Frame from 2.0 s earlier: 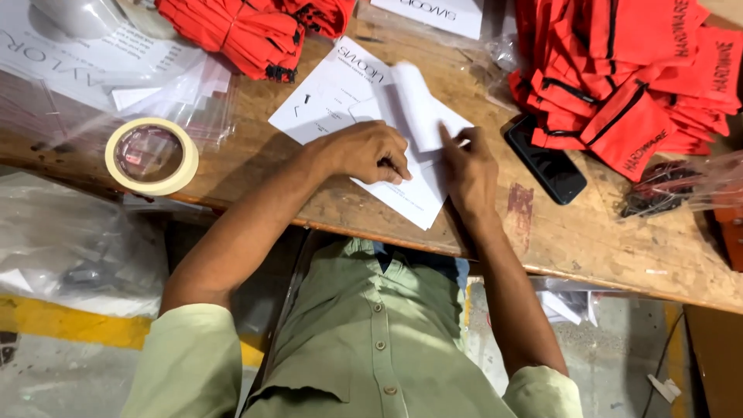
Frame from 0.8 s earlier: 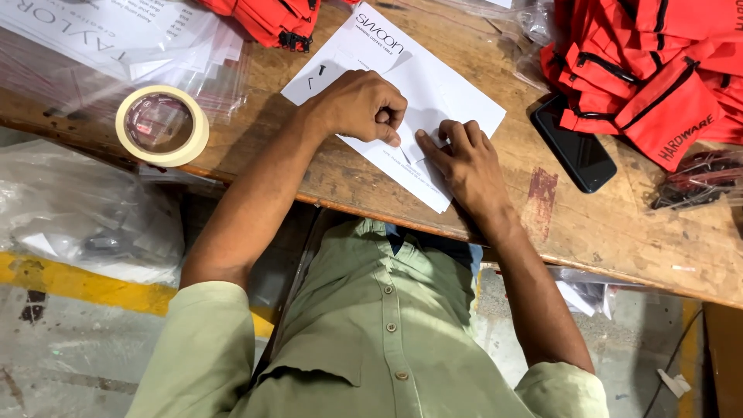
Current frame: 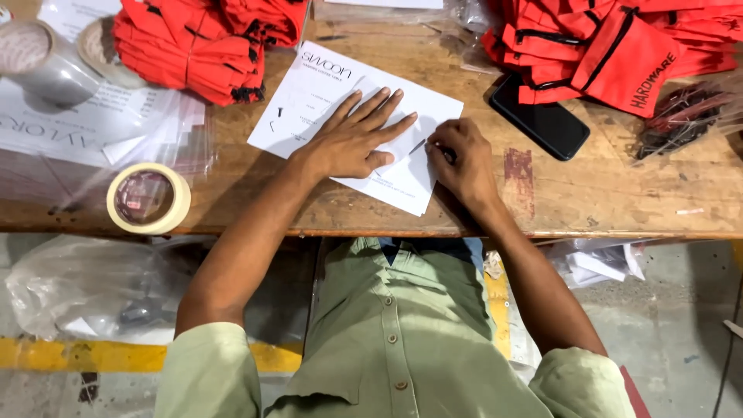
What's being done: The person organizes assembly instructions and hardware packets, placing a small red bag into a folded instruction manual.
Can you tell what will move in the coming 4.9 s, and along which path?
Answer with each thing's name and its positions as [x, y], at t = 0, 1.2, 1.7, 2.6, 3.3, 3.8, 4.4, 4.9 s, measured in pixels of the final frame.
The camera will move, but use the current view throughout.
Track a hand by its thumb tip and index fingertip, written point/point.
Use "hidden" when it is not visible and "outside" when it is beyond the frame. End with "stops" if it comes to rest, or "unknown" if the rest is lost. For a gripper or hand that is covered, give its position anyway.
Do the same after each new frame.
folded white instruction manual: [401, 125] [385, 133] [380, 140] [379, 130] [377, 137] [368, 139] [331, 114] [461, 111]
red HARDWARE zip pouch: hidden hidden hidden hidden hidden outside [390, 138] [342, 109]
left hand: [391, 159]/[413, 116] [383, 120]/[386, 88] [379, 141]/[366, 80] [382, 141]/[359, 77] [357, 114]/[361, 107] [355, 113]/[351, 115] [285, 117]/[285, 111] [422, 115]/[415, 64]
right hand: [431, 149]/[435, 134] [429, 153]/[425, 135] [384, 118]/[382, 110] [416, 139]/[423, 138] outside outside [426, 131]/[439, 101] [482, 110]/[510, 41]

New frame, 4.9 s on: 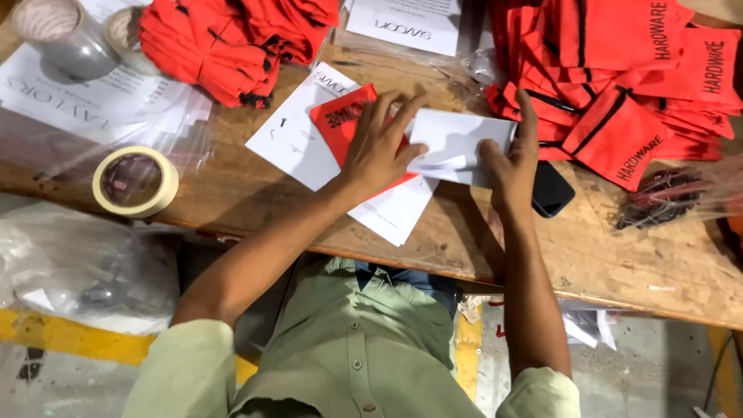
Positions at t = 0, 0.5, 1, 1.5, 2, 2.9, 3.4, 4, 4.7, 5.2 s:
folded white instruction manual: [460, 147] [460, 149] [431, 179] [436, 179] [431, 181] [438, 197] [422, 198] [417, 201] [415, 208] [426, 195]
red HARDWARE zip pouch: [352, 128] [390, 134] [383, 157] [379, 162] [368, 176] [340, 169] [331, 165] [347, 158] [353, 175] [356, 185]
left hand: [424, 145]/[424, 99] [415, 147]/[407, 144] [411, 149]/[416, 139] [408, 168]/[412, 157] [401, 197]/[387, 183] [394, 172]/[390, 173] [395, 162]/[388, 163] [397, 174]/[400, 169] [415, 178]/[423, 171] [411, 200]/[423, 182]
right hand: [479, 150]/[512, 94] [483, 158]/[469, 155] [425, 160]/[417, 172] [427, 157]/[420, 166] [419, 158]/[417, 161] [440, 217]/[450, 193] [423, 223]/[425, 200] [423, 211]/[419, 193] [417, 208]/[412, 198] [413, 215]/[412, 208]

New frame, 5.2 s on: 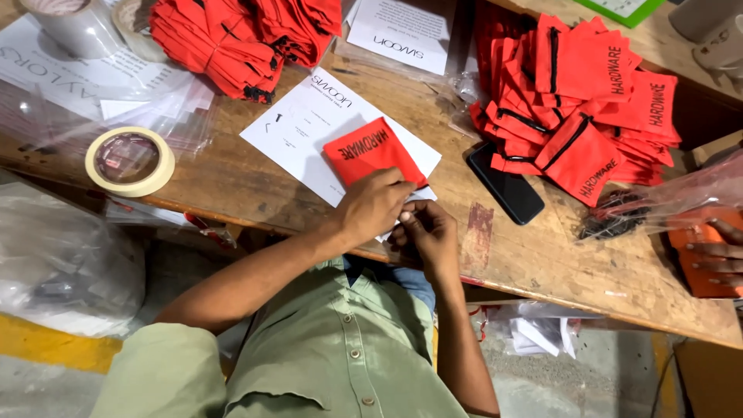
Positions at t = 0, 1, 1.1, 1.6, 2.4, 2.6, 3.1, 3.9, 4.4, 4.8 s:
red HARDWARE zip pouch: [374, 166] [383, 168] [384, 165] [606, 53] [567, 63] stops
Swoon assembly instruction manual: [323, 137] [323, 137] [323, 137] [323, 137] [336, 149] [335, 152] [325, 146] [318, 144] [319, 147] [317, 136]
Swoon printed text leaflet: [401, 36] [401, 36] [401, 36] [401, 36] [401, 36] [401, 36] [401, 36] [401, 36] [401, 36] [407, 14]
left hand: [403, 203]/[415, 186] [386, 220]/[396, 205] [380, 220]/[390, 211] [384, 223]/[395, 209] [387, 258]/[396, 183] [387, 258]/[397, 183] [394, 245]/[384, 160] [370, 166]/[353, 134] stops
right hand: [403, 217]/[402, 211] [423, 172]/[435, 173] [416, 174]/[440, 153] [582, 84]/[605, 68] [417, 170]/[440, 153] [415, 169]/[436, 160] [406, 176]/[411, 155] [494, 253]/[434, 179] [431, 62]/[442, 31] [427, 56]/[419, 45]

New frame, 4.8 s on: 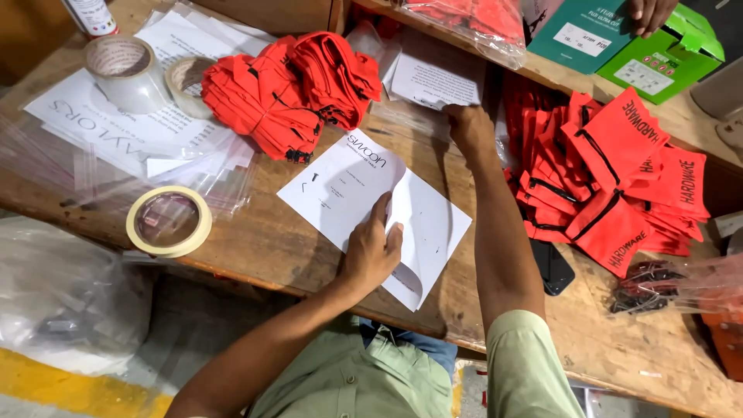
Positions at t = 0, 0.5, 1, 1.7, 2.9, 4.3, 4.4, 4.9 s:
Swoon assembly instruction manual: [366, 203] [363, 205] [364, 206] [362, 207] [383, 216] [450, 254] [450, 252] [432, 269]
Swoon printed text leaflet: [437, 79] [433, 90] [432, 93] [438, 81] [454, 219] [436, 272] [434, 274] hidden
left hand: [398, 226]/[386, 193] [398, 228]/[383, 195] [398, 228]/[385, 195] [398, 229]/[383, 196] [384, 217]/[373, 193] [382, 187]/[359, 155] [385, 185]/[372, 167] [380, 186]/[392, 180]
right hand: [452, 117]/[445, 106] [449, 128]/[443, 124] [447, 125]/[441, 119] [463, 115]/[468, 102] [518, 257]/[514, 245] [515, 289]/[508, 285] [515, 290]/[509, 285] [505, 289]/[497, 285]

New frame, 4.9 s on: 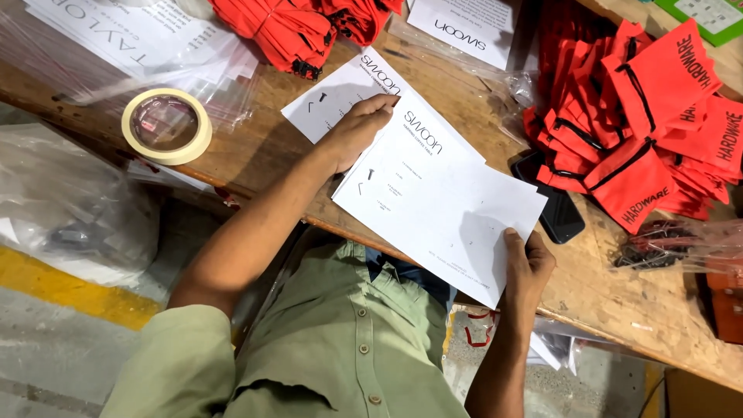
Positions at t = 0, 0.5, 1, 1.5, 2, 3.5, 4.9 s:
Swoon assembly instruction manual: [439, 203] [437, 201] [435, 204] [437, 203] [439, 166] [417, 131] [407, 148]
left hand: [392, 110]/[407, 106] [394, 116]/[408, 109] [395, 117]/[406, 109] [393, 117]/[402, 109] [377, 106]/[391, 100] [368, 93]/[380, 80] [374, 115]/[390, 115]
right hand: [512, 231]/[505, 226] [510, 225]/[504, 224] [511, 223]/[500, 225] [512, 222]/[502, 225] [503, 235]/[540, 214] [415, 244]/[405, 221] [426, 215]/[410, 177]

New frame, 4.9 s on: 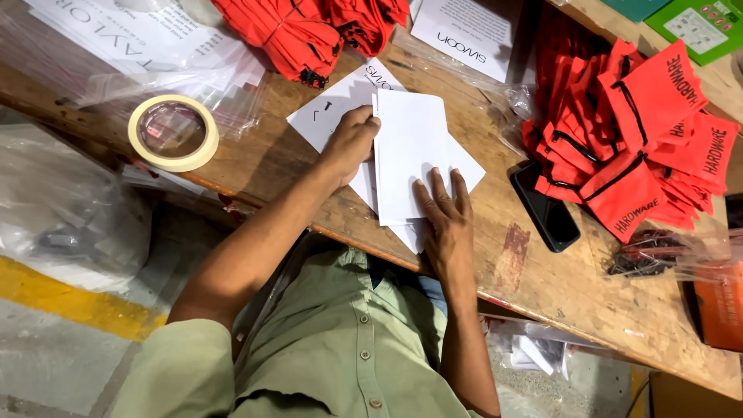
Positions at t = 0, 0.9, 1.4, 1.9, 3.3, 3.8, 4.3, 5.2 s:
Swoon assembly instruction manual: [412, 154] [411, 160] [412, 161] [410, 175] [428, 170] [450, 152] [428, 163] [430, 166]
left hand: [379, 120]/[394, 120] [381, 121]/[392, 124] [381, 139]/[382, 84] [382, 147]/[400, 124] [401, 134]/[428, 118] [417, 211]/[429, 200] [416, 202]/[413, 185] [429, 208]/[417, 193]
right hand: [429, 221]/[416, 183] [421, 227]/[411, 190] [426, 228]/[413, 191] [427, 155]/[440, 133] [451, 181]/[447, 172] [471, 178]/[469, 170] [440, 205]/[429, 179] [449, 207]/[448, 169]

